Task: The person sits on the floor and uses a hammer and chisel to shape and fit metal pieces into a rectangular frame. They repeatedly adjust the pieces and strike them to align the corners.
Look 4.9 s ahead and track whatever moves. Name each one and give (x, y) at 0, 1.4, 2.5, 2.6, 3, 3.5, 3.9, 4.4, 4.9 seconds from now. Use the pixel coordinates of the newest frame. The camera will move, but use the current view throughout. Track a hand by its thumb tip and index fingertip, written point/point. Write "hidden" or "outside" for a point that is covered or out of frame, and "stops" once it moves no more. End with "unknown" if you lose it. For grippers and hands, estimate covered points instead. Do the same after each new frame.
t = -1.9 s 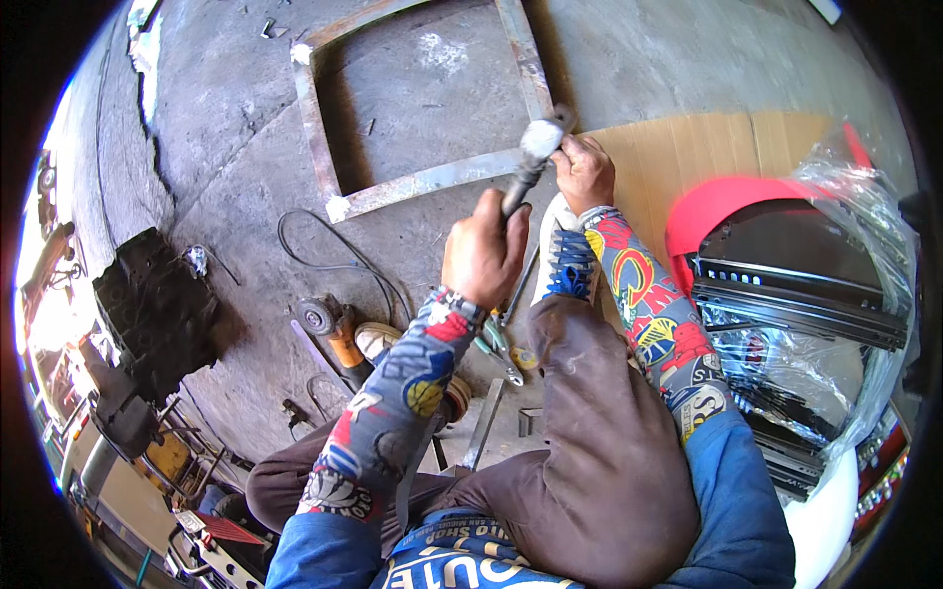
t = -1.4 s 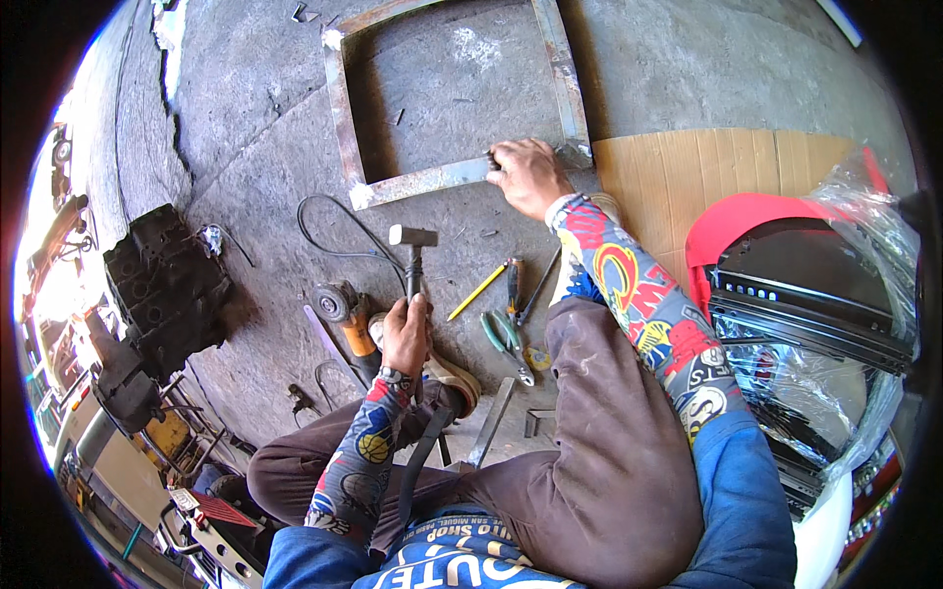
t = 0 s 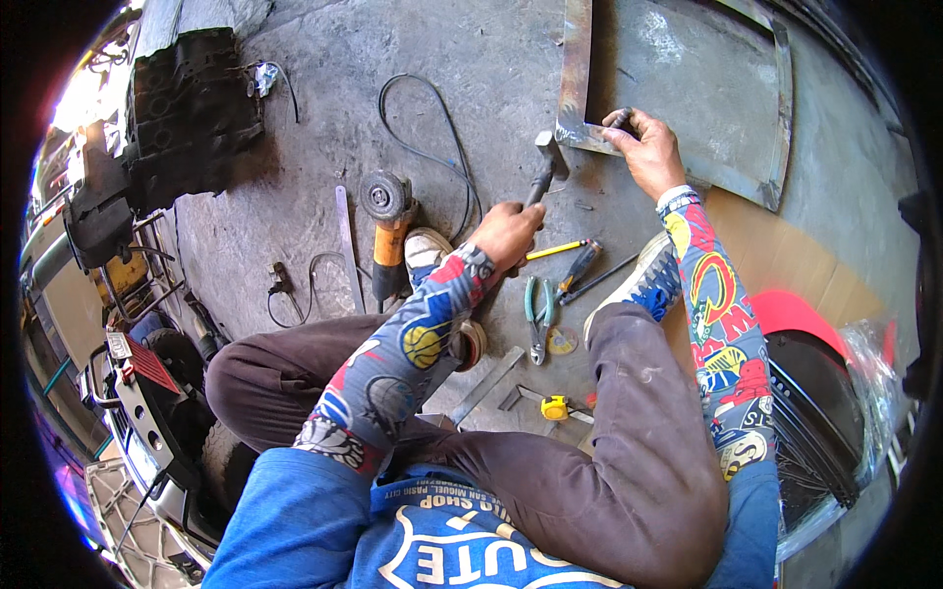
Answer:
small steel sledge hammer: (541, 184) (523, 205) (532, 209) (532, 208) (531, 209) (531, 208) (532, 207) (523, 163) (523, 111)
short steel chisel punch: (617, 121) (599, 105) (591, 112) (592, 110) (590, 107) (590, 109) (589, 111) (572, 122) (575, 125)
left hand: (541, 209)/(537, 231) (517, 234)/(503, 245) (525, 235)/(506, 245) (524, 235)/(505, 245) (523, 235)/(504, 245) (524, 236)/(504, 245) (524, 236)/(505, 243) (529, 215)/(518, 215) (525, 184)/(520, 187)
right hand: (607, 129)/(608, 127) (586, 114)/(585, 111) (578, 121)/(580, 116) (580, 122)/(579, 117) (578, 118)/(579, 114) (578, 119)/(579, 114) (580, 121)/(581, 115) (576, 127)/(574, 116) (586, 129)/(579, 117)

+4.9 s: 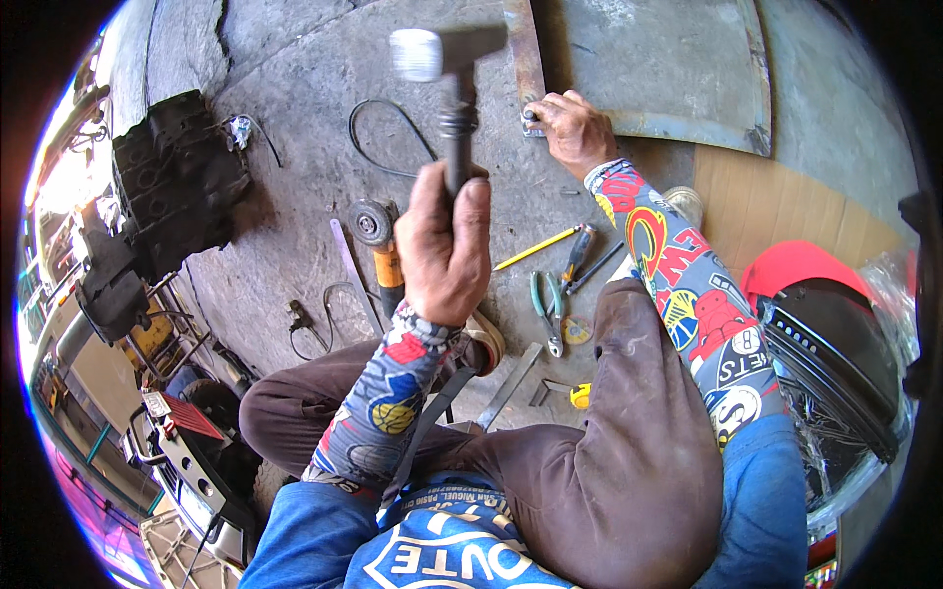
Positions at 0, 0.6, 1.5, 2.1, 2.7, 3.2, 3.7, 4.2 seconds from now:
small steel sledge hammer: (457, 125) (426, 139) (463, 191) (466, 190) (475, 134) (467, 182) (487, 232) (493, 231)
short steel chisel punch: (530, 118) (549, 90) (541, 98) (541, 100) (530, 117) (533, 117) (642, 90) (642, 61)
left hand: (472, 192)/(473, 195) (449, 181)/(457, 190) (474, 227)/(477, 250) (478, 226)/(480, 245) (486, 177)/(481, 203) (474, 220)/(472, 242) (488, 253)/(492, 277) (499, 255)/(498, 277)
right hand: (543, 119)/(532, 109) (543, 104)/(543, 100) (537, 111)/(539, 109) (539, 112)/(542, 106) (541, 121)/(529, 109) (541, 119)/(533, 111) (636, 94)/(647, 100) (633, 63)/(651, 75)

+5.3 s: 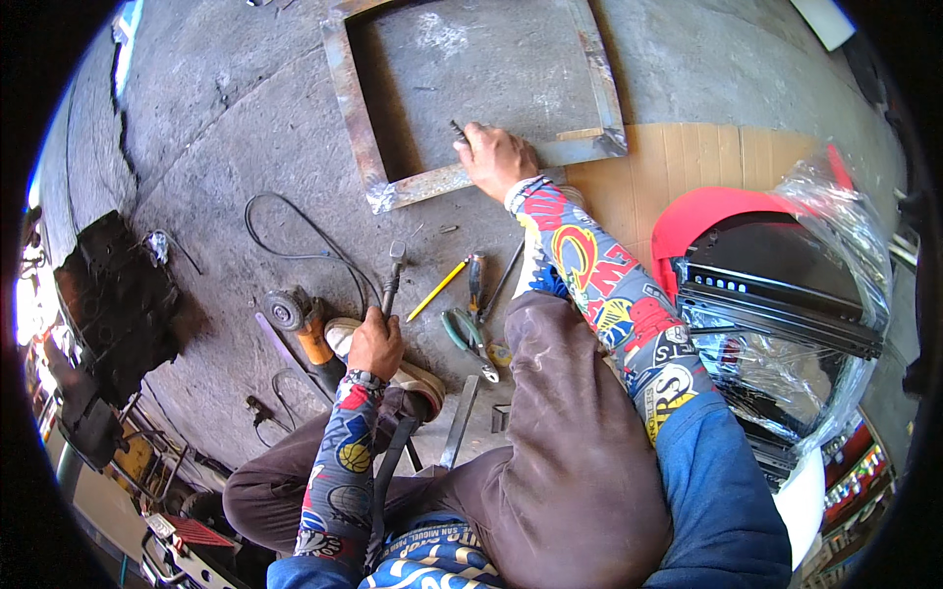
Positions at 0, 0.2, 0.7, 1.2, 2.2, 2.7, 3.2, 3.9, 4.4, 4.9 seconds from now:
small steel sledge hammer: (392, 283) (393, 286) (390, 286) (409, 288) (388, 263) (393, 265) (382, 273) (381, 273) (382, 275) (354, 274)
short steel chisel punch: (460, 134) (457, 137) (452, 135) (473, 146) (468, 131) (477, 120) (380, 150) (379, 154) (376, 155) (372, 178)
left hand: (395, 316)/(383, 322) (395, 319)/(382, 324) (394, 316)/(381, 323) (404, 318)/(397, 318) (387, 285)/(381, 283) (390, 299)/(384, 300) (392, 302)/(386, 309) (396, 300)/(385, 311) (398, 300)/(387, 311) (380, 295)/(385, 312)
right hand: (457, 143)/(472, 139) (456, 145)/(471, 141) (451, 148)/(464, 144) (469, 156)/(475, 142) (458, 145)/(459, 139) (459, 123)/(464, 119) (375, 167)/(378, 157) (374, 170)/(375, 160) (374, 168)/(373, 155) (379, 180)/(366, 173)

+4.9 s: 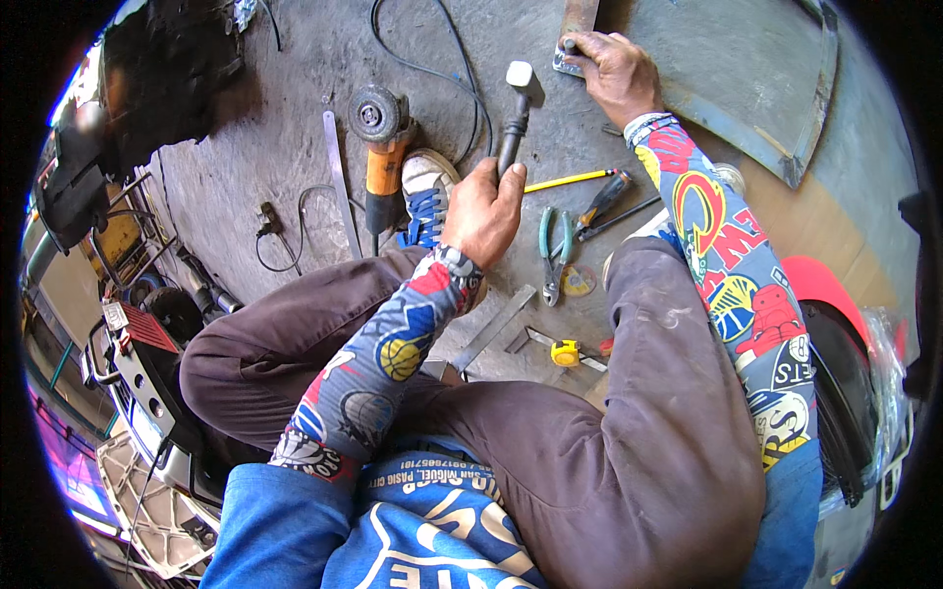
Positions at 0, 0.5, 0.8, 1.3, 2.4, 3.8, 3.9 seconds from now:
small steel sledge hammer: (514, 128) (522, 64) (532, 90) (500, 145) (591, 119) hidden hidden
short steel chisel punch: (569, 47) (567, 53) (567, 59) (657, 39) (733, 160) (551, 566) (547, 570)
left hand: (519, 166)/(505, 187) (527, 110)/(513, 139) (523, 126)/(518, 133) (494, 175)/(483, 189) (737, 146)/(743, 144) (523, 583)/(536, 576) (521, 587)/(534, 580)
right hand: (576, 54)/(567, 38) (578, 57)/(567, 42) (581, 59)/(561, 46) (646, 37)/(640, 34) (729, 184)/(712, 164) (561, 557)/(563, 533) (557, 565)/(558, 540)

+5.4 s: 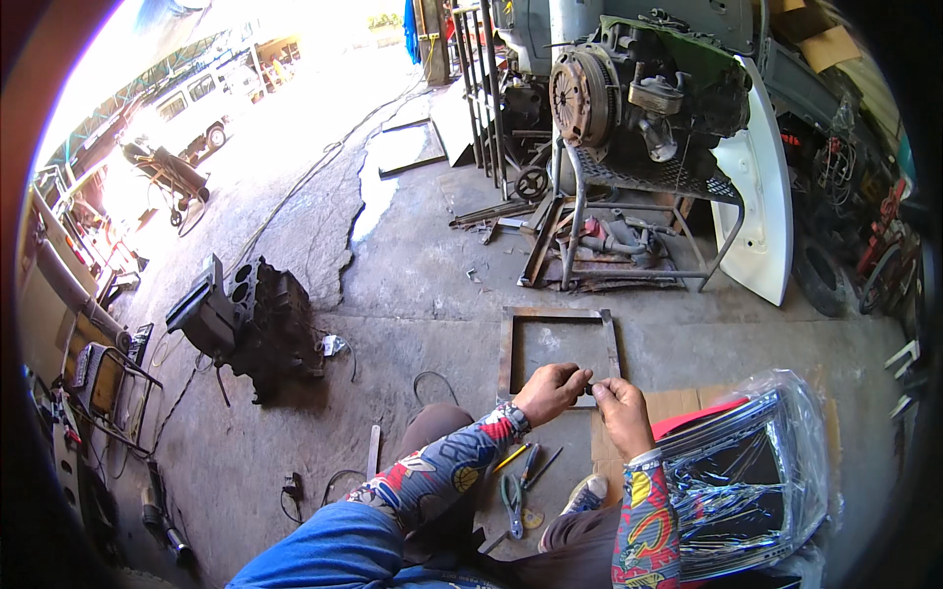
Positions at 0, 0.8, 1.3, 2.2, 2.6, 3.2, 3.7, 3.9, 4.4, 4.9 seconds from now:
short steel chisel punch: (591, 389) (591, 402) (586, 399) (587, 400) (587, 399) (629, 388) (681, 417) (674, 408) (659, 390) (685, 393)
left hand: (591, 374)/(580, 389) (593, 382)/(580, 394) (582, 386)/(577, 384) (581, 387)/(576, 386) (581, 391)/(578, 388) (572, 375)/(567, 382) (565, 360)/(568, 363) (558, 357)/(562, 362) (567, 375)/(569, 373) (527, 341)/(543, 352)
right hand: (596, 389)/(591, 394) (599, 397)/(594, 408) (582, 404)/(577, 406) (576, 402)/(576, 402) (573, 398)/(570, 400) (629, 394)/(619, 391) (687, 412)/(673, 410) (678, 404)/(665, 403) (660, 385)/(647, 385) (688, 388)/(677, 384)

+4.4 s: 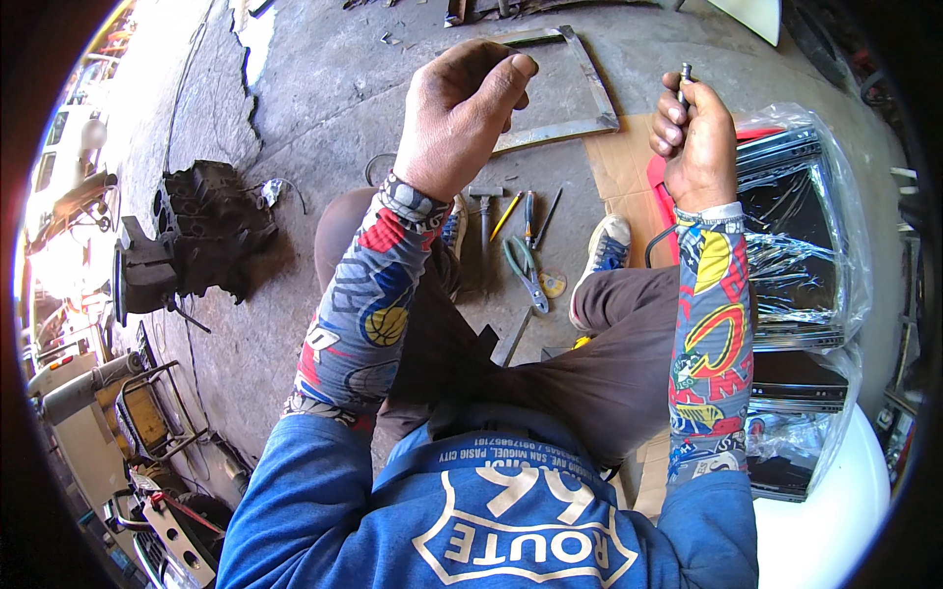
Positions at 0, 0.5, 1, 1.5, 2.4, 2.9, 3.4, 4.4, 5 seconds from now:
short steel chisel punch: (684, 88) (724, 96) (777, 150) (775, 141) (695, 103) (683, 102) (679, 96) hidden (332, 161)
left hand: (527, 65)/(531, 67) (434, 33)/(474, 46) (379, 63)/(406, 64) (476, 118)/(471, 113) (498, 183)/(479, 166) (489, 178)/(465, 167) (485, 178)/(468, 163) (432, 160)/(433, 144) (332, 163)/(344, 169)
right hand: (684, 80)/(662, 80) (726, 89)/(708, 82) (795, 147)/(780, 137) (799, 135)/(785, 118) (713, 79)/(697, 79) (697, 73)/(684, 74) (696, 69)/(682, 74) (472, 107)/(466, 123) (465, 149)/(483, 142)

